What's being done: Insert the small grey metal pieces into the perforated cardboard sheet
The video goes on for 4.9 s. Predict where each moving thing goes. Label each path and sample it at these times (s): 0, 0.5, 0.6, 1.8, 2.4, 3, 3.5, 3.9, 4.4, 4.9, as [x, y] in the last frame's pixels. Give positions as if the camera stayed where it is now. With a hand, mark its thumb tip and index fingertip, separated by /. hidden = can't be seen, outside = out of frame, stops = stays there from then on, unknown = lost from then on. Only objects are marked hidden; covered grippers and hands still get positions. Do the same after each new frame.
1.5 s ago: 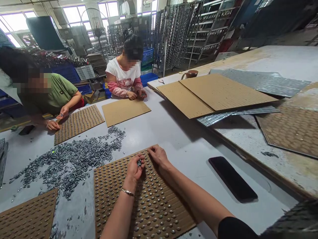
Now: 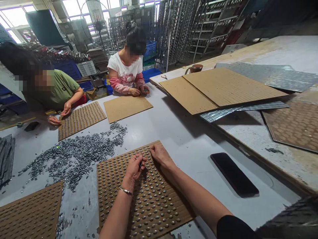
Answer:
handful of small grey metal pieces: [141, 164] [146, 166] [146, 166] [148, 167] [144, 170] [144, 169] [145, 171] [144, 171] [151, 175] [147, 173]
left hand: [143, 156]/[141, 157] [149, 157]/[147, 158] [150, 157]/[147, 158] [150, 158]/[148, 160] [148, 161]/[146, 160] [149, 160]/[147, 163] [149, 163]/[145, 162] [148, 164]/[144, 163] [156, 168]/[151, 168] [149, 165]/[147, 166]
right hand: [153, 149]/[151, 150] [151, 158]/[149, 160] [151, 158]/[149, 160] [154, 156]/[155, 160] [153, 155]/[153, 154] [157, 157]/[157, 160] [156, 156]/[156, 159] [155, 156]/[156, 161] [155, 165]/[155, 169] [156, 158]/[157, 162]

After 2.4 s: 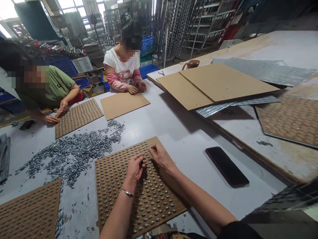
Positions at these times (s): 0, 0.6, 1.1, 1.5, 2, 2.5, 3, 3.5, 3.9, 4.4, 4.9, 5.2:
handful of small grey metal pieces: [141, 164] [141, 164] [142, 165] [140, 165] [147, 169] [144, 168] [144, 170] [150, 170] [151, 171] [149, 171] [143, 169] [148, 171]
left hand: [145, 155]/[143, 154] [146, 155]/[144, 158] [145, 158]/[142, 157] [145, 158]/[141, 158] [152, 162]/[148, 162] [146, 160]/[144, 160] [146, 158]/[145, 162] [152, 162]/[152, 160] [153, 163]/[152, 165] [150, 161]/[147, 164] [148, 164]/[144, 162] [153, 164]/[149, 163]
right hand: [150, 150]/[150, 149] [154, 151]/[154, 155] [152, 151]/[153, 154] [152, 151]/[153, 156] [151, 160]/[152, 163] [153, 152]/[154, 157] [154, 152]/[155, 155] [152, 165]/[151, 167] [156, 163]/[155, 166] [156, 160]/[156, 163] [155, 155]/[155, 154] [152, 161]/[154, 165]

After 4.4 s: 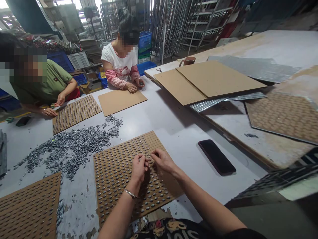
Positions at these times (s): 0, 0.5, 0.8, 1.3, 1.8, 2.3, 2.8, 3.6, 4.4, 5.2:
handful of small grey metal pieces: [145, 163] [140, 162] [145, 164] [140, 164] [148, 171] [143, 170] [146, 171] [156, 178] [154, 185] [145, 179]
left hand: [146, 154]/[144, 157] [145, 156]/[141, 156] [149, 157]/[146, 156] [139, 154]/[138, 157] [151, 162]/[149, 163] [145, 163]/[144, 162] [145, 160]/[148, 162] [155, 165]/[159, 173] [159, 175]/[155, 179] [149, 175]/[147, 170]
right hand: [152, 154]/[152, 156] [151, 149]/[151, 148] [148, 154]/[150, 158] [152, 152]/[153, 155] [152, 162]/[151, 164] [154, 153]/[154, 157] [151, 162]/[148, 162] [156, 171]/[157, 174] [160, 175]/[159, 175] [155, 157]/[155, 159]

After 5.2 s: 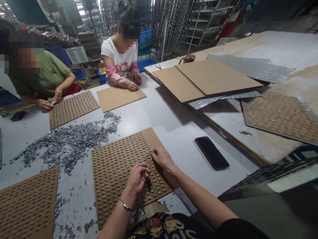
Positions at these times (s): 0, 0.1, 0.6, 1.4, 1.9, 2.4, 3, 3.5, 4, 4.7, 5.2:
handful of small grey metal pieces: [143, 173] [143, 173] [144, 176] [150, 175] [146, 174] [146, 173] [149, 174] [146, 174] [146, 176] [145, 177] [140, 177]
left hand: [146, 169]/[145, 165] [148, 168]/[145, 165] [147, 163]/[145, 167] [155, 167]/[151, 168] [150, 163]/[149, 166] [151, 164]/[149, 162] [155, 167]/[151, 166] [147, 162]/[145, 166] [150, 168]/[147, 165] [146, 165]/[143, 167] [145, 168]/[144, 165]
right hand: [153, 152]/[153, 155] [154, 153]/[153, 155] [152, 156]/[151, 155] [154, 166]/[155, 169] [156, 155]/[156, 159] [155, 155]/[154, 158] [155, 164]/[155, 167] [156, 157]/[155, 160] [156, 157]/[155, 156] [158, 159]/[157, 162] [158, 158]/[157, 158]

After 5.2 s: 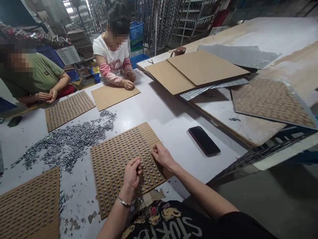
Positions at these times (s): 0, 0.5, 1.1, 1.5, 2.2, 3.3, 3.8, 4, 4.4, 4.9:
handful of small grey metal pieces: [137, 169] [137, 168] [148, 170] [146, 173] [150, 171] [150, 174] [144, 175] [147, 178] [154, 181] [150, 181]
left hand: [141, 160]/[140, 158] [140, 160]/[138, 158] [154, 165]/[151, 164] [147, 161]/[145, 164] [151, 163]/[149, 162] [153, 165]/[150, 165] [148, 165]/[148, 166] [151, 169]/[150, 167] [157, 171]/[155, 173] [152, 169]/[150, 170]
right hand: [154, 151]/[153, 150] [145, 148]/[147, 151] [156, 162]/[157, 166] [156, 154]/[156, 157] [155, 164]/[153, 165] [158, 161]/[160, 166] [157, 156]/[159, 160] [159, 157]/[160, 158] [159, 171]/[157, 173] [158, 159]/[159, 163]

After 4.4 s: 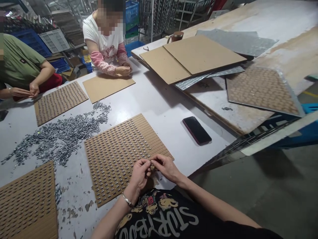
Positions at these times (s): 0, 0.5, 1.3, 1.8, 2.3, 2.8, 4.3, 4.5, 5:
handful of small grey metal pieces: [147, 171] [143, 171] [143, 170] [142, 169] [149, 175] [146, 178] [147, 174] [147, 175] [151, 176]
left hand: [151, 161]/[149, 164] [145, 160]/[144, 160] [145, 160]/[143, 161] [144, 160]/[142, 162] [154, 166]/[150, 167] [149, 168]/[146, 167] [151, 166]/[147, 167] [152, 166]/[148, 167] [154, 168]/[151, 168]
right hand: [152, 161]/[150, 163] [152, 150]/[153, 153] [151, 147]/[152, 150] [150, 144]/[151, 146] [153, 166]/[153, 168] [154, 152]/[154, 155] [154, 152]/[155, 155] [154, 159]/[153, 159] [158, 162]/[159, 166]

